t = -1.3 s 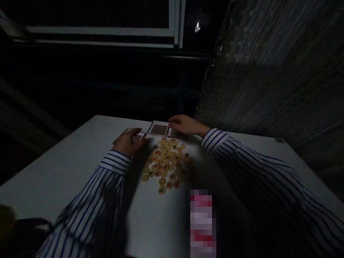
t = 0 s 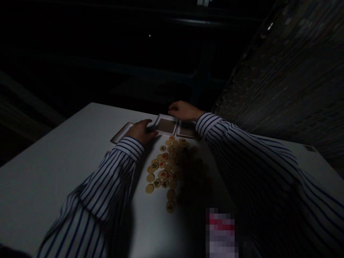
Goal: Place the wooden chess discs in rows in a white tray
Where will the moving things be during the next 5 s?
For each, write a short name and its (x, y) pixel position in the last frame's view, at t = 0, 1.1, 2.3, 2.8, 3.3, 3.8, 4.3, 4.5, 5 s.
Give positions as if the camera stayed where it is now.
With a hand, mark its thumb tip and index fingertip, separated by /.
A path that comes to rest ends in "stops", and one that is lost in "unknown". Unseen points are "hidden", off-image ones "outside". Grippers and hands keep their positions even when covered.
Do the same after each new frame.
left hand: (157, 133)/(151, 121) (160, 135)/(154, 121) (158, 135)/(154, 125) (157, 134)/(154, 125) (157, 132)/(154, 122) (155, 129)/(153, 120) (153, 121)/(151, 119) (153, 118)/(153, 121) (151, 120)/(152, 120)
right hand: (169, 112)/(168, 113) (173, 112)/(171, 114) (177, 120)/(176, 122) (178, 120)/(175, 122) (178, 118)/(175, 120) (177, 115)/(174, 117) (177, 113)/(174, 116) (176, 112)/(172, 114) (175, 112)/(170, 112)

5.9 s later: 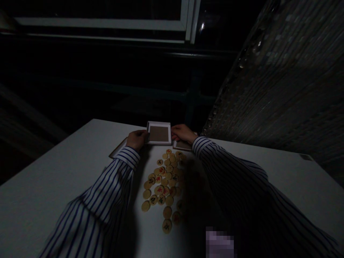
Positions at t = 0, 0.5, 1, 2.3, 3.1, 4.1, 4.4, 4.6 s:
white tray with brown base: (159, 133) (161, 133) (162, 133) (164, 132) (174, 137) (188, 145) (193, 148) (196, 150)
right hand: (171, 131)/(168, 132) (172, 131)/(170, 129) (176, 132)/(172, 127) (182, 132)/(177, 124) (193, 139)/(189, 130) (211, 148)/(206, 138) (216, 152)/(210, 141) (220, 154)/(213, 143)

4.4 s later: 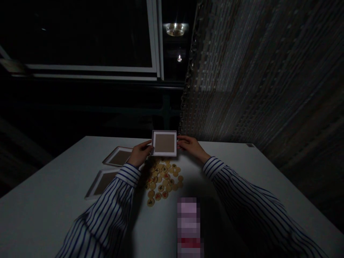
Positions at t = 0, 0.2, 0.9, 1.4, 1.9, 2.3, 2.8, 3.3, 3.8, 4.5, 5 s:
white tray with brown base: (164, 143) (167, 145) (174, 147) (179, 151) (183, 153) (187, 156) (191, 157) (196, 159) (200, 160) stops
left hand: (154, 146)/(152, 141) (156, 147)/(155, 142) (164, 151)/(163, 145) (169, 155)/(167, 149) (173, 158)/(171, 151) (176, 160)/(175, 153) (182, 163)/(180, 155) (186, 165)/(183, 157) (188, 166)/(185, 158) (188, 170)/(185, 163) (190, 172)/(187, 164)
right hand: (179, 143)/(176, 138) (181, 144)/(178, 139) (189, 148)/(186, 142) (194, 153)/(191, 145) (198, 157)/(195, 148) (201, 160)/(199, 150) (205, 163)/(203, 153) (210, 165)/(209, 155) (215, 167)/(212, 158) (210, 175)/(213, 159) (210, 179)/(213, 161)

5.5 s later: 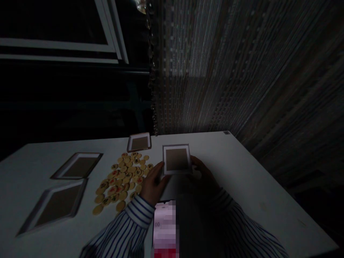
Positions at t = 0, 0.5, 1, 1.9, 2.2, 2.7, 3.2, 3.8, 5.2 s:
white tray with brown base: (177, 159) (177, 162) (178, 164) stops
left hand: (167, 176)/(163, 163) (168, 178)/(167, 166) (169, 178)/(169, 169) (169, 180)/(169, 173) (169, 179)/(169, 173) (169, 178)/(169, 171) (169, 178)/(169, 171) (168, 178)/(169, 171) (135, 172)/(134, 165)
right hand: (189, 174)/(190, 157) (190, 175)/(189, 163) (189, 176)/(186, 168) (190, 177)/(188, 173) (190, 177)/(188, 175) (191, 176)/(189, 175) (190, 176)/(189, 174) (190, 175)/(190, 174) (191, 171)/(190, 164)

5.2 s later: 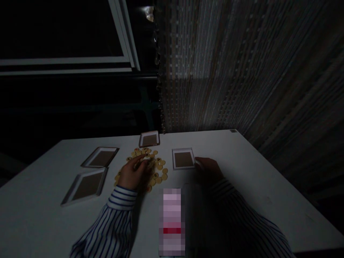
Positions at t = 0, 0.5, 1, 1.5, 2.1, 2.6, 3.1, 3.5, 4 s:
left hand: (146, 161)/(145, 156) (135, 166)/(135, 162) (142, 161)/(143, 157) (140, 165)/(142, 161) (142, 165)/(145, 162) stops
right hand: (196, 164)/(195, 158) (190, 162)/(188, 157) (174, 164)/(171, 159) (153, 164)/(153, 161) (156, 165)/(154, 162) (154, 173)/(155, 169) stops

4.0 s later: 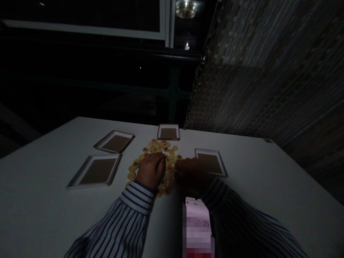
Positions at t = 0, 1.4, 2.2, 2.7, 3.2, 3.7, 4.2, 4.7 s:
wooden chess disc with dark character: hidden (174, 163) (173, 162) (181, 163) (193, 158) (198, 154) (201, 162) (199, 160)
left hand: (164, 160)/(166, 157) (171, 162)/(171, 159) (172, 160)/(173, 158) (179, 165)/(182, 158) (194, 159)/(194, 152) (197, 155)/(195, 150) (201, 162)/(199, 158) (199, 161)/(196, 158)
right hand: (177, 173)/(178, 169) (175, 166)/(176, 161) (176, 163)/(174, 159) (185, 164)/(183, 161) (197, 159)/(193, 155) (203, 154)/(200, 151) (217, 164)/(211, 160) (227, 164)/(222, 159)

